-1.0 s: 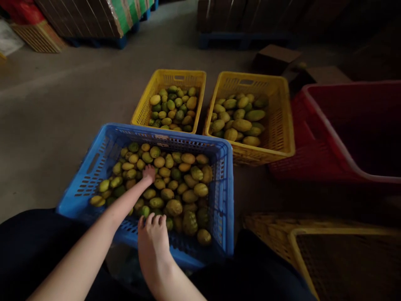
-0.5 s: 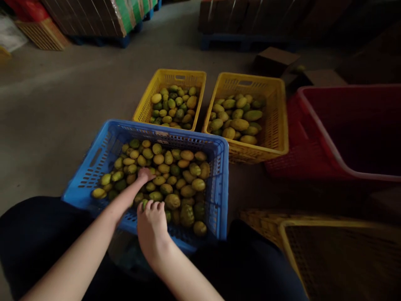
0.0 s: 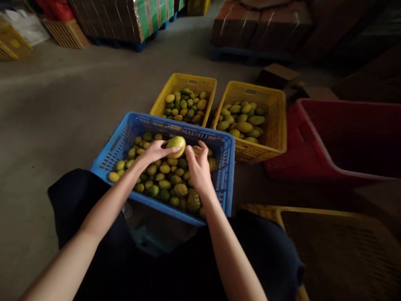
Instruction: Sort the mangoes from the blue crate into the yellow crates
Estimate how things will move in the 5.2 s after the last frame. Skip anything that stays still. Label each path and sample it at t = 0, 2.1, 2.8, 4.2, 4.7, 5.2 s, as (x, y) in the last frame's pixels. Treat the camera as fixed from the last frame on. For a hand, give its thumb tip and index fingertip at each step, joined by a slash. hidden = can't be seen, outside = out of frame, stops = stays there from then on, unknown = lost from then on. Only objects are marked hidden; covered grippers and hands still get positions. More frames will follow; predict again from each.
large yellow-green fruit: (176, 146) (188, 159) (178, 170) (182, 165) (180, 159) (170, 167)
round yellow fruit: hidden (157, 160) (152, 154) (160, 157) (156, 153) (148, 164)
left hand: (175, 151)/(174, 150) (157, 156)/(161, 155) (149, 142)/(155, 146) (155, 150)/(164, 153) (151, 143)/(159, 142) (146, 150)/(157, 155)
right hand: (188, 148)/(194, 141) (189, 142)/(187, 147) (183, 153)/(175, 157) (186, 155)/(180, 160) (175, 156)/(183, 148) (154, 173)/(168, 156)

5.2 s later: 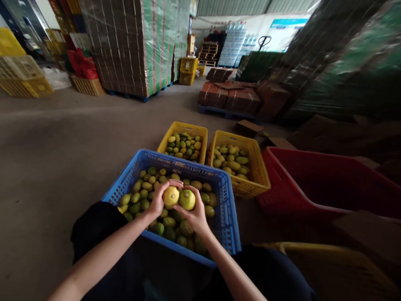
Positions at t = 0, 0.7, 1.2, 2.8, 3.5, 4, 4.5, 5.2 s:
large yellow-green fruit: (187, 199) (179, 215) hidden (195, 200) (191, 207) (186, 214) (186, 212) (190, 199)
round yellow fruit: (170, 196) (164, 200) (174, 198) (166, 188) (170, 199) (170, 203) (170, 200) (173, 191)
left hand: (168, 183)/(178, 188) (164, 180)/(170, 180) (170, 185)/(176, 189) (162, 181)/(168, 179) (170, 184)/(173, 191) (172, 186)/(176, 194) (164, 181)/(171, 185) (170, 183)/(173, 183)
right hand: (174, 205)/(185, 189) (169, 226)/(177, 207) unknown

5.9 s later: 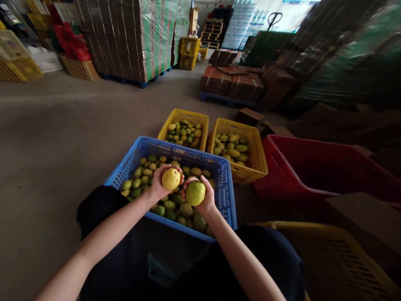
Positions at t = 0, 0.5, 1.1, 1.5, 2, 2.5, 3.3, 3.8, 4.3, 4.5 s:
large yellow-green fruit: (195, 193) (195, 196) (197, 185) (198, 185) (254, 174) (234, 173) (195, 206) hidden hidden hidden
round yellow fruit: (171, 179) (171, 181) (171, 175) (168, 175) (183, 197) (175, 125) (173, 132) stops
left hand: (171, 166)/(174, 167) (172, 167)/(176, 170) (167, 167)/(174, 160) (167, 168)/(175, 161) (189, 193)/(192, 195) (168, 99)/(169, 96) (158, 201)/(157, 205) (158, 200)/(157, 205) (159, 208)/(156, 212) (157, 208)/(156, 210)
right hand: (200, 175)/(191, 182) (199, 180)/(191, 187) (201, 175)/(194, 171) (204, 173)/(196, 170) (261, 169)/(254, 160) (241, 164)/(236, 160) (194, 196)/(192, 200) unknown

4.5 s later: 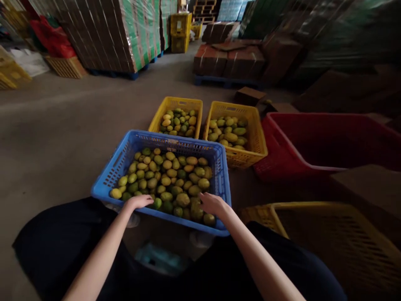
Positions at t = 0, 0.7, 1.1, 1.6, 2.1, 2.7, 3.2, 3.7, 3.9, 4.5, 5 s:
large bumpy yellow fruit: hidden hidden hidden (178, 154) (201, 189) (199, 178) (194, 179) (192, 185) (193, 170) (188, 181) (187, 185)
small pointed yellow fruit: hidden hidden hidden hidden hidden hidden (158, 154) (160, 156) (167, 161) (170, 172) (172, 177)
left hand: (153, 201)/(153, 203) (169, 170)/(173, 167) (167, 172)/(172, 166) (171, 150)/(180, 156) (158, 189)/(157, 187) (162, 157)/(164, 154) (159, 152)/(163, 154) (163, 155)/(163, 155) (172, 169)/(169, 158) (175, 182)/(178, 166) (178, 187)/(182, 170)
right hand: (200, 204)/(199, 198) (192, 203)/(192, 193) (190, 199)/(190, 189) (188, 166)/(192, 157) (204, 175)/(202, 178) (202, 167)/(198, 170) (197, 166)/(195, 170) (184, 181)/(191, 173) (181, 179)/(190, 162) (181, 190)/(185, 171) (190, 176)/(185, 175)

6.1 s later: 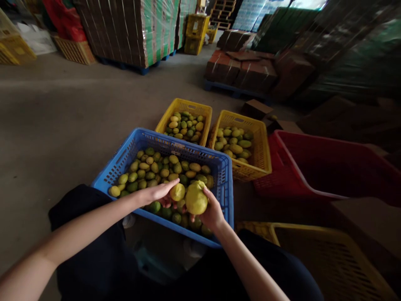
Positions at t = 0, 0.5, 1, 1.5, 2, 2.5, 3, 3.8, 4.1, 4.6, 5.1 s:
large bumpy yellow fruit: (196, 198) (199, 186) (204, 185) (201, 185) (194, 191) (196, 191) (193, 184) (198, 176) (196, 175) (186, 183) (191, 189)
small pointed yellow fruit: (177, 192) (181, 178) (185, 182) (185, 174) (178, 175) (181, 175) (178, 172) (178, 167) (179, 168) (169, 172) (166, 172)
left hand: (181, 179)/(179, 203) (185, 187)/(183, 168) (183, 191)/(187, 172) (178, 172)/(182, 167) (183, 184)/(183, 167) (182, 173)/(182, 171) (180, 165)/(181, 165) (173, 166)/(173, 161) (172, 165)/(176, 160) (173, 163)/(177, 165) (167, 159)/(171, 164)
right hand: (201, 187)/(191, 191) (206, 182)/(199, 178) (196, 196)/(207, 174) (206, 190)/(205, 178) (203, 191)/(195, 183) (202, 186)/(194, 181) (201, 175)/(191, 172) (200, 178)/(198, 168) (201, 180)/(197, 171) (192, 181)/(188, 175) (198, 181)/(192, 175)

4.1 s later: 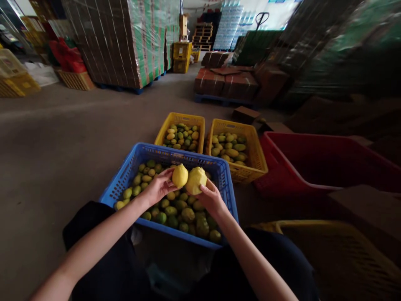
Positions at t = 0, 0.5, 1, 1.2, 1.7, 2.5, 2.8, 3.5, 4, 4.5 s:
large bumpy yellow fruit: (196, 181) (188, 189) (193, 194) (194, 195) (205, 181) (210, 177) (203, 182) (212, 182) (218, 189) (206, 195)
small pointed yellow fruit: (180, 176) (171, 181) (169, 181) (167, 180) (175, 175) (178, 169) (180, 176) (175, 180) (176, 142) hidden
left hand: (173, 174)/(176, 169) (174, 172)/(177, 173) (168, 168)/(172, 173) (167, 166)/(172, 174) (169, 168)/(180, 168) (183, 181)/(177, 164) (185, 188)/(182, 172) (173, 172)/(182, 175) (172, 147)/(177, 153) (163, 183)/(165, 187)
right hand: (200, 185)/(196, 177) (193, 186)/(188, 182) (198, 186)/(193, 181) (198, 198)/(192, 183) (212, 179)/(205, 176) (204, 184)/(213, 172) (197, 190)/(205, 176) (220, 175)/(205, 174) (224, 177)/(217, 177) (210, 182)/(206, 185)

